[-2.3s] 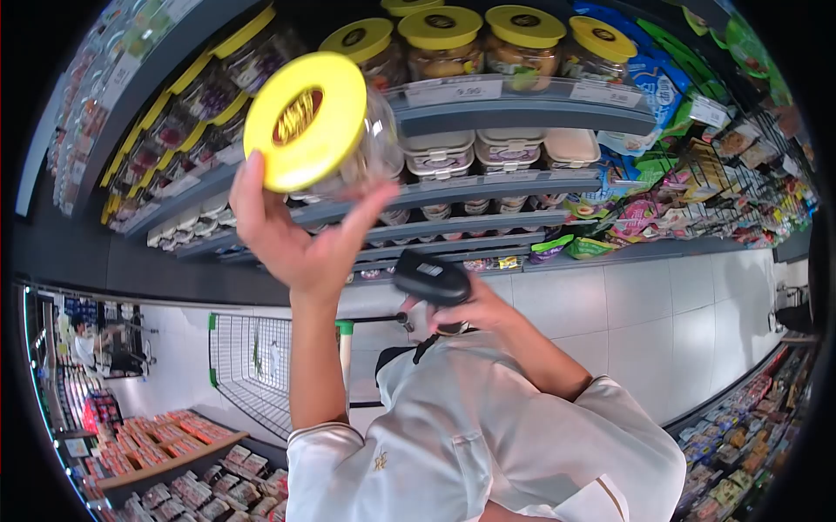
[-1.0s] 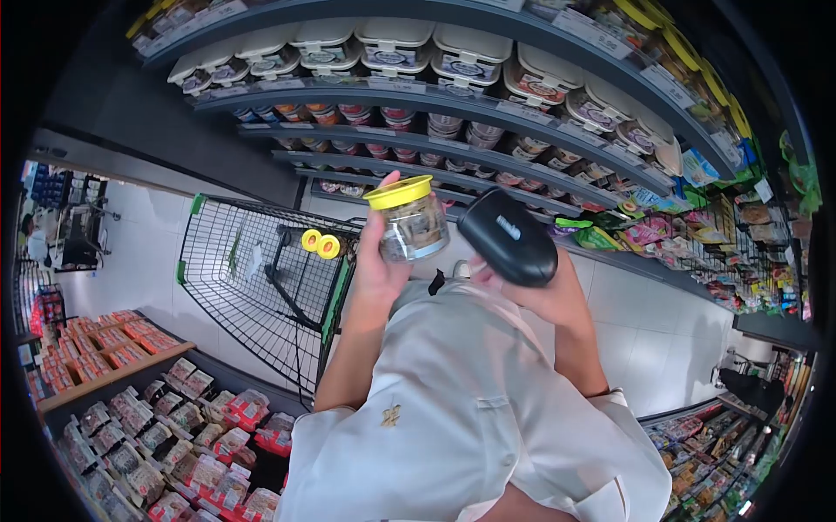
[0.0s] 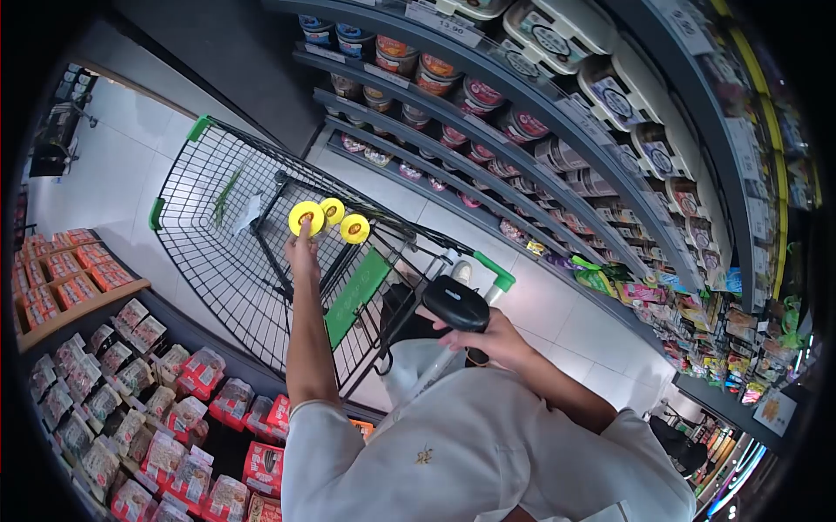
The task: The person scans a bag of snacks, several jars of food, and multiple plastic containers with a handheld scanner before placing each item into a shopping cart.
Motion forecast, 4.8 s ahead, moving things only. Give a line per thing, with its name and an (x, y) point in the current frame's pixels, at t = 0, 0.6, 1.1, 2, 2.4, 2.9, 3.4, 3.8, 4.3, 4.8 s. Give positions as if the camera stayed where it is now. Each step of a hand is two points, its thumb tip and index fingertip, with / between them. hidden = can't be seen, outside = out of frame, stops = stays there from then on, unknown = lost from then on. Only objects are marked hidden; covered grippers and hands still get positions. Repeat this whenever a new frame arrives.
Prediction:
black handheld barcode scanner: (456, 304) (459, 294) (456, 297) (499, 343) (552, 325) (569, 318) (730, 332) (690, 329) (650, 359) (628, 304)
clear jar with yellow lid: (308, 221) (331, 211) stops
yellow-lidded jar of dried fruit: (804, 189) (804, 189) (804, 189) (804, 189) hidden (799, 174) (776, 234) (658, 268) (575, 298) (558, 307)
left hand: (304, 222)/(301, 227) (331, 213)/(328, 210) (328, 216)/(329, 228) (776, 266)/(799, 232) unknown
right hand: (454, 339)/(443, 318) (456, 322)/(445, 299) (457, 327)/(446, 312) (508, 372)/(503, 347) (550, 358)/(545, 328) (567, 351)/(564, 322) (721, 355)/(729, 303) (673, 364)/(682, 306) (649, 387)/(654, 357) (617, 341)/(608, 305)

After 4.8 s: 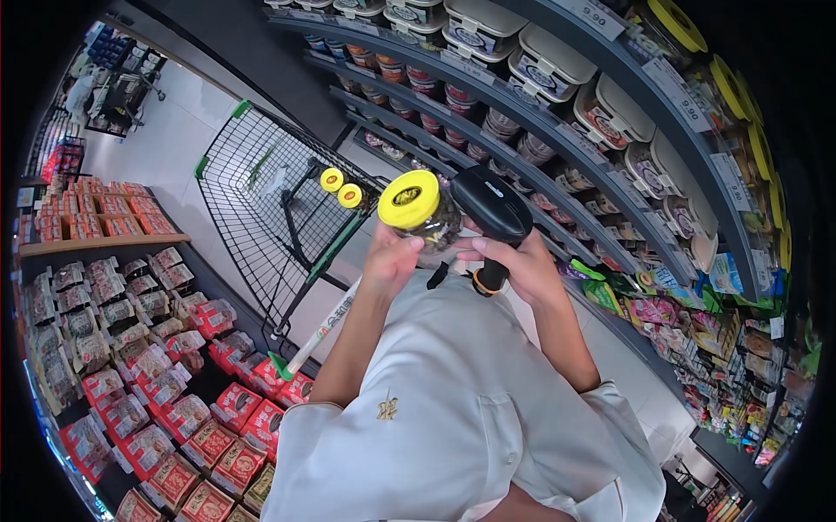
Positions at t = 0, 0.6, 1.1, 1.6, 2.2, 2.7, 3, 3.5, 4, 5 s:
black handheld barcode scanner: (492, 207) (366, 194) (363, 218) (361, 216) (353, 211) (350, 210) (377, 221) (482, 222) (491, 218) (612, 213)
yellow-lidded jar of dried fruit: (421, 211) (308, 194) (310, 168) stops
yellow-lidded jar of dried fruit: outside outside outside outside outside outside outside outside outside (501, 138)
left hand: (416, 241)/(409, 193) (291, 194)/(304, 186) (307, 166)/(305, 175) (311, 163)/(316, 166) (314, 170)/(317, 172) (297, 134)/(301, 145) (498, 58)/(500, 24) unknown
right hand: (476, 245)/(471, 209) (354, 221)/(356, 206) (353, 237)/(354, 227) (352, 235)/(350, 222) (343, 228)/(343, 221) (345, 234)/(350, 233) (377, 253)/(379, 238) (466, 253)/(471, 240) (476, 251)/(478, 236) (579, 260)/(575, 190)

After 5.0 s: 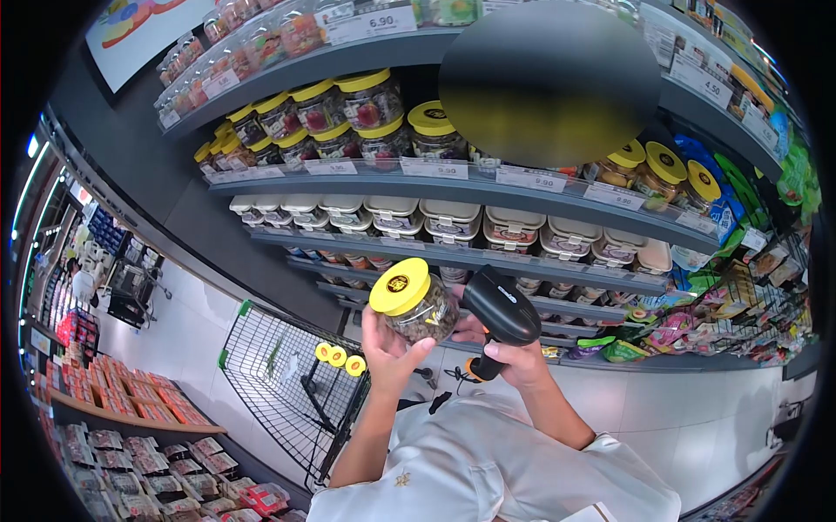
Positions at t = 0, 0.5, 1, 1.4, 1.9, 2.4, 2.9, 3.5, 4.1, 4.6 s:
black handheld barcode scanner: (502, 308) (431, 341) (386, 377) (373, 340) (342, 346) (360, 368) (355, 366) (348, 361) (336, 367) (350, 377)
yellow-lidded jar of dried fruit: (414, 301) (373, 328) (335, 348) (339, 353) (300, 357) (309, 346) (309, 343) (305, 338) stops
left hand: (430, 340)/(387, 289) (355, 334)/(370, 312) (309, 340)/(352, 327) (316, 351)/(337, 337) (297, 366)/(301, 354) (308, 350)/(308, 354) (311, 349)/(311, 346) (289, 355)/(288, 356) (343, 169)/(309, 137) (396, 112)/(331, 83)
right hand: (490, 350)/(472, 309) (419, 381)/(411, 326) (398, 408)/(390, 377) (366, 373)/(365, 347) (339, 369)/(338, 358) (355, 384)/(355, 374) (348, 380)/(351, 371) (343, 377)/(346, 372) (340, 386)/(345, 375) (359, 392)/(355, 380)

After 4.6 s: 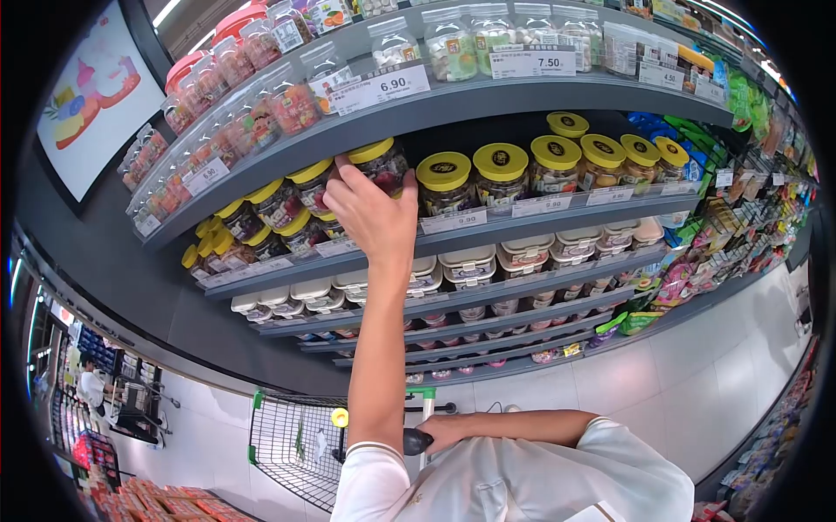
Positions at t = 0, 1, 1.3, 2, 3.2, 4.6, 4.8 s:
black handheld barcode scanner: (417, 441) (488, 334) (457, 394) (443, 382) (397, 433) stops
yellow-lidded jar of dark dried fruit: (379, 164) (392, 349) (403, 399) (402, 402) (312, 427) (327, 416) (327, 416)
left hand: (410, 175)/(340, 157) (374, 378)/(374, 332) (374, 401)/(403, 370) (404, 410)/(381, 388) (311, 427)/(316, 430) (294, 412)/(296, 413) (292, 357)/(280, 351)
right hand: (431, 451)/(422, 442) (477, 368)/(465, 324) (467, 424)/(455, 404) (449, 407)/(438, 391) (399, 447)/(397, 441) (400, 449)/(406, 449) (399, 451)/(406, 452)

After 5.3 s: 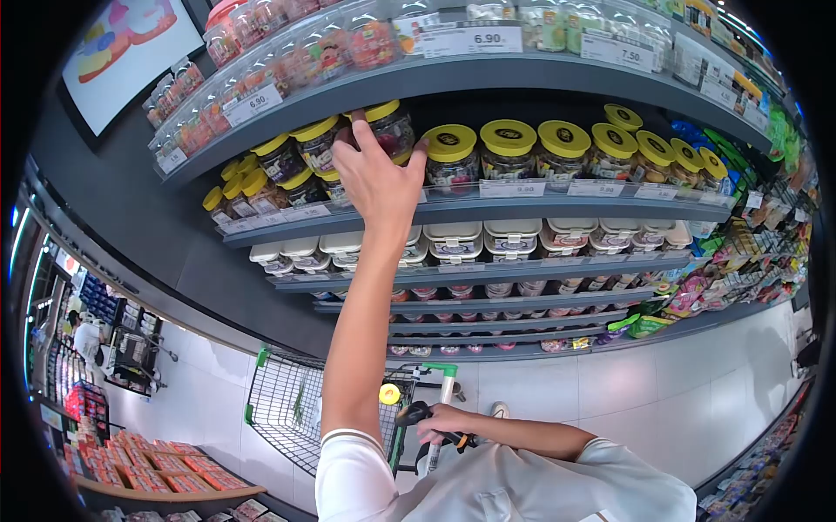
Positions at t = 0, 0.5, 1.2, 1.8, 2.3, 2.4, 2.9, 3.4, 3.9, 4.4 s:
black handheld barcode scanner: (415, 415) (415, 415) (481, 352) (482, 406) (465, 381) (464, 379) (411, 383) (398, 413) (395, 415) (389, 418)
yellow-lidded jar of dark dried fruit: (384, 129) (373, 140) (412, 374) (424, 395) (433, 402) (429, 406) (367, 410) (316, 386) (324, 379) (317, 378)
left hand: (418, 145)/(355, 113) (411, 154)/(348, 126) (389, 391)/(409, 354) (402, 400)/(418, 381) (400, 401)/(420, 384) (403, 407)/(421, 389) (352, 417)/(363, 404) (315, 386)/(320, 389) (325, 381)/(326, 382) (313, 387)/(308, 389)
right hand: (419, 430)/(419, 428) (422, 430)/(421, 428) (474, 389)/(459, 351) (509, 428)/(486, 405) (466, 411)/(459, 396) (465, 410)/(457, 390) (408, 405)/(402, 390) (399, 428)/(396, 422) (392, 429)/(390, 424) (389, 431)/(393, 435)

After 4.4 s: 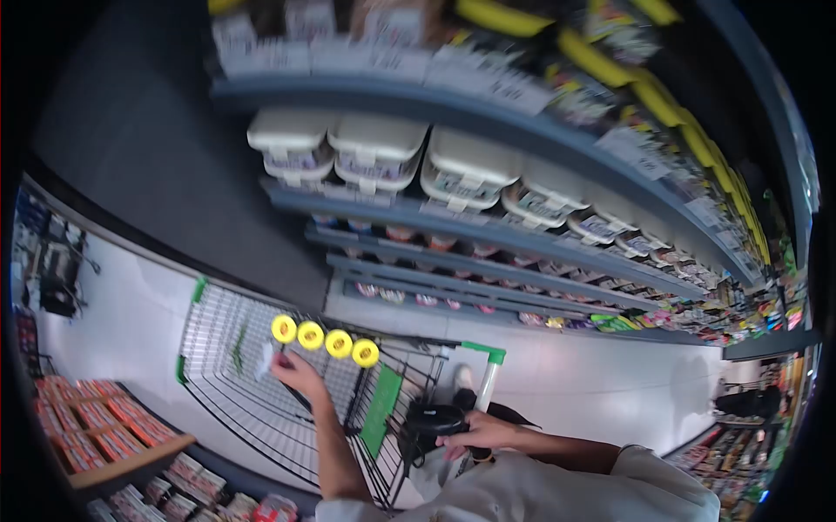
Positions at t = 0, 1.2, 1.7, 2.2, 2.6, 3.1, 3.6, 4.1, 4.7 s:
black handheld barcode scanner: (436, 420) (445, 426) (474, 416) (600, 407) (586, 420) (587, 441) (551, 415) (499, 386) (466, 405)
yellow-lidded jar of dark dried fruit: hidden (687, 49) (748, 226) (520, 435) (513, 438) (485, 445) (479, 426) (435, 417) (365, 344)
left hand: (290, 353)/(281, 354) (670, 81)/(668, 1) (688, 274)/(752, 187) (514, 470)/(469, 411) (467, 453)/(490, 406) (437, 424)/(489, 408) (441, 423)/(467, 396) (430, 427)/(416, 398) (369, 350)/(356, 348)
right hand: (445, 442)/(440, 441) (458, 448)/(448, 442) (484, 440)/(470, 434) (594, 443)/(581, 405) (581, 457)/(564, 417) (602, 463)/(587, 440) (560, 450)/(545, 427) (500, 422)/(485, 395) (467, 432)/(458, 419)

